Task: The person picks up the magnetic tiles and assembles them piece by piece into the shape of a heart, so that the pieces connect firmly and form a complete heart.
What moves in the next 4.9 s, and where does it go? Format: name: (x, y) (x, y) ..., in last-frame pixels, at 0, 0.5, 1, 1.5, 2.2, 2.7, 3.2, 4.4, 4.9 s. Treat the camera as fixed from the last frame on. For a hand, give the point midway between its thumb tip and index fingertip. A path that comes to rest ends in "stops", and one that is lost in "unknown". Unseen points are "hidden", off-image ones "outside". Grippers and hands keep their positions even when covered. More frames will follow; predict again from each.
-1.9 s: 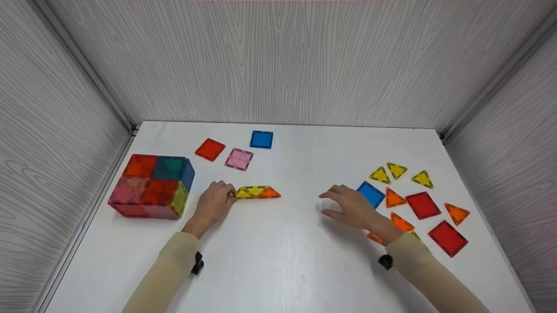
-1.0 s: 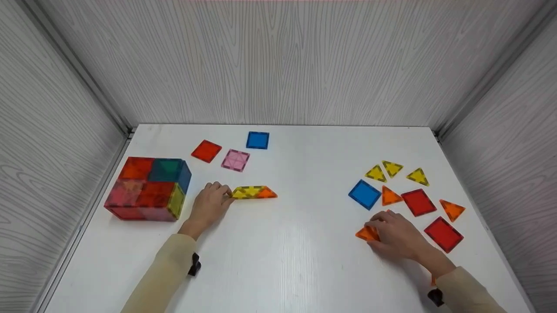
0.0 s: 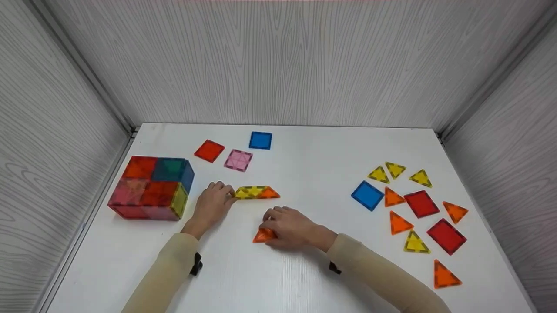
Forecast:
orange triangle tile: (264, 236) (264, 232) (264, 232) (264, 232) (264, 232) (264, 232) (265, 232) (285, 231) (285, 230)
orange triangle tile: (399, 223) (399, 223) (399, 223) (399, 223) (394, 224) (350, 227) (308, 228) (298, 227) (297, 228)
left hand: (232, 193) (233, 193) (232, 194) (232, 193) (231, 194) (236, 208) (263, 228) (287, 223) (288, 224)
right hand: (260, 231) (266, 227) (332, 212) (384, 217) (383, 221) (342, 224) (300, 226) (305, 226) (371, 225)

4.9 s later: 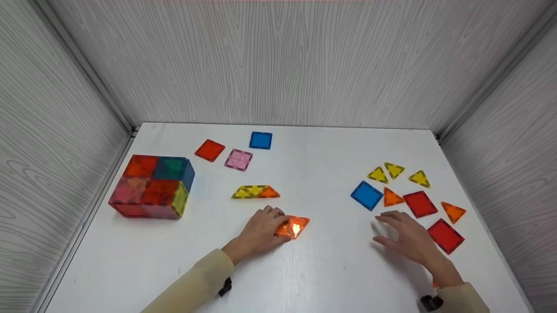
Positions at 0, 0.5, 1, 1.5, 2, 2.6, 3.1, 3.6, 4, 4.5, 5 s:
orange triangle tile: (285, 230) (284, 229) (285, 229) (285, 229) (285, 229) (290, 228) (291, 228) (284, 228) (270, 226) (251, 216) (241, 208)
orange triangle tile: (298, 226) (297, 225) (298, 225) (298, 226) (298, 225) (300, 221) (301, 221) (294, 221) (281, 221) (263, 215) (255, 207)
yellow triangle tile: (413, 243) (413, 243) (406, 241) (371, 238) (334, 233) (312, 228) (312, 228) (306, 228) (293, 229) (275, 219) (266, 210)
left hand: (288, 223) (289, 223) (288, 223) (288, 223) (289, 223) (292, 220) (292, 220) (286, 220) (273, 218) (254, 212) (244, 204)
right hand: (370, 224) (400, 239) (391, 237) (361, 234) (326, 230) (307, 224) (306, 221) (299, 221) (288, 217) (271, 211) (262, 203)

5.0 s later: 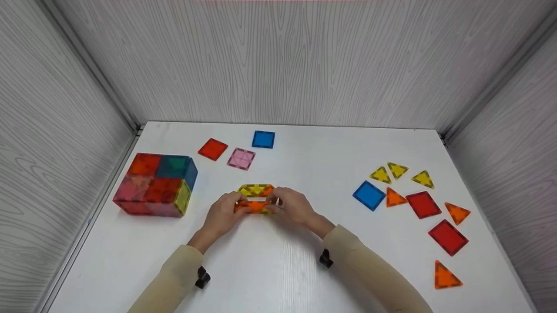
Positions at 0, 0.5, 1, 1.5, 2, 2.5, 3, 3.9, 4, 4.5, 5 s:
yellow triangle tile: (380, 175) (380, 175) (380, 175) (378, 175) (367, 172) (335, 196) (297, 237) stops
left hand: (246, 203) (238, 205) (234, 207) (233, 207) (233, 207) (233, 207) (233, 207) (251, 228) (260, 231) (291, 238) (293, 236)
right hand: (263, 202) (287, 196) (357, 170) (371, 170) (359, 167) (325, 192) (289, 235) (352, 205) (362, 202) (385, 193) (384, 193)

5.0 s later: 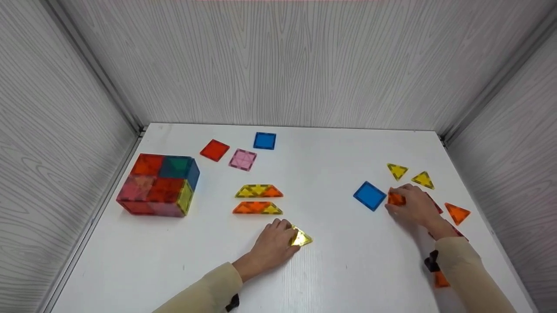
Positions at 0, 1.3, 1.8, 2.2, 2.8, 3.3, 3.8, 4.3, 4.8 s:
orange triangle tile: (396, 199) (318, 236) stops
yellow triangle tile: (397, 170) (397, 170) (397, 170) (397, 170) (397, 170) (395, 170) (393, 180) (372, 202) (353, 228)
right hand: (385, 194) (309, 233) (304, 234) (330, 214) (385, 176) (387, 169) (386, 178) (367, 202) (346, 228)

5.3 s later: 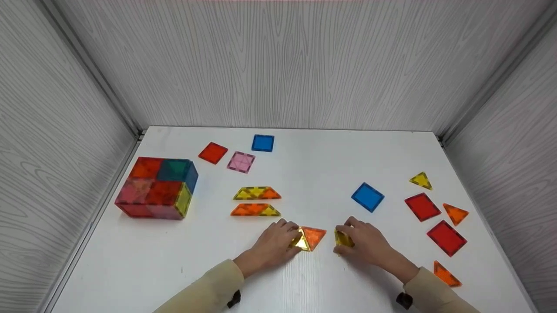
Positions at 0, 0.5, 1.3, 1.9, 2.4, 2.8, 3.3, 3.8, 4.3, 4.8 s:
yellow triangle tile: (300, 241) (300, 241) (300, 244) (276, 246) (249, 234) (239, 229) stops
orange triangle tile: (313, 236) (312, 236) (313, 238) (288, 239) (264, 233) (255, 229) stops
yellow triangle tile: (342, 238) (330, 244) (325, 245) (301, 248) (278, 235) (269, 230) stops
left hand: (298, 238) (299, 239) (302, 235) (277, 233) (252, 229) (243, 227) (238, 229) stops
right hand: (331, 236) (322, 239) (318, 238) (294, 234) (271, 229) (261, 225) (288, 228) (366, 230) (421, 256) (425, 267)

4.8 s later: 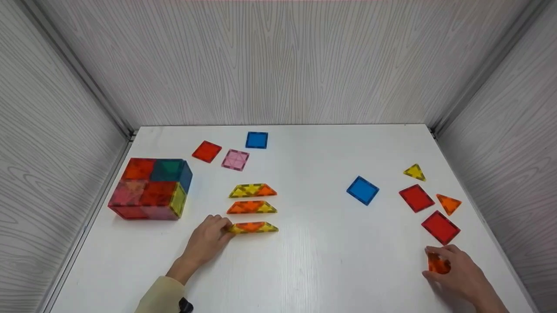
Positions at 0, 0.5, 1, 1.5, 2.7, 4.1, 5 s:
orange triangle tile: (438, 263) (431, 261) (379, 229) (323, 234) (303, 241) stops
orange triangle tile: (448, 203) (448, 203) (448, 203) (448, 203) (448, 203) (447, 200) (376, 203)
left hand: (231, 228) (231, 228) (231, 229) (231, 228) (264, 228) (301, 242) (302, 242)
right hand: (420, 257) (415, 255) (367, 224) (312, 232) (371, 204) (442, 198) (370, 199)

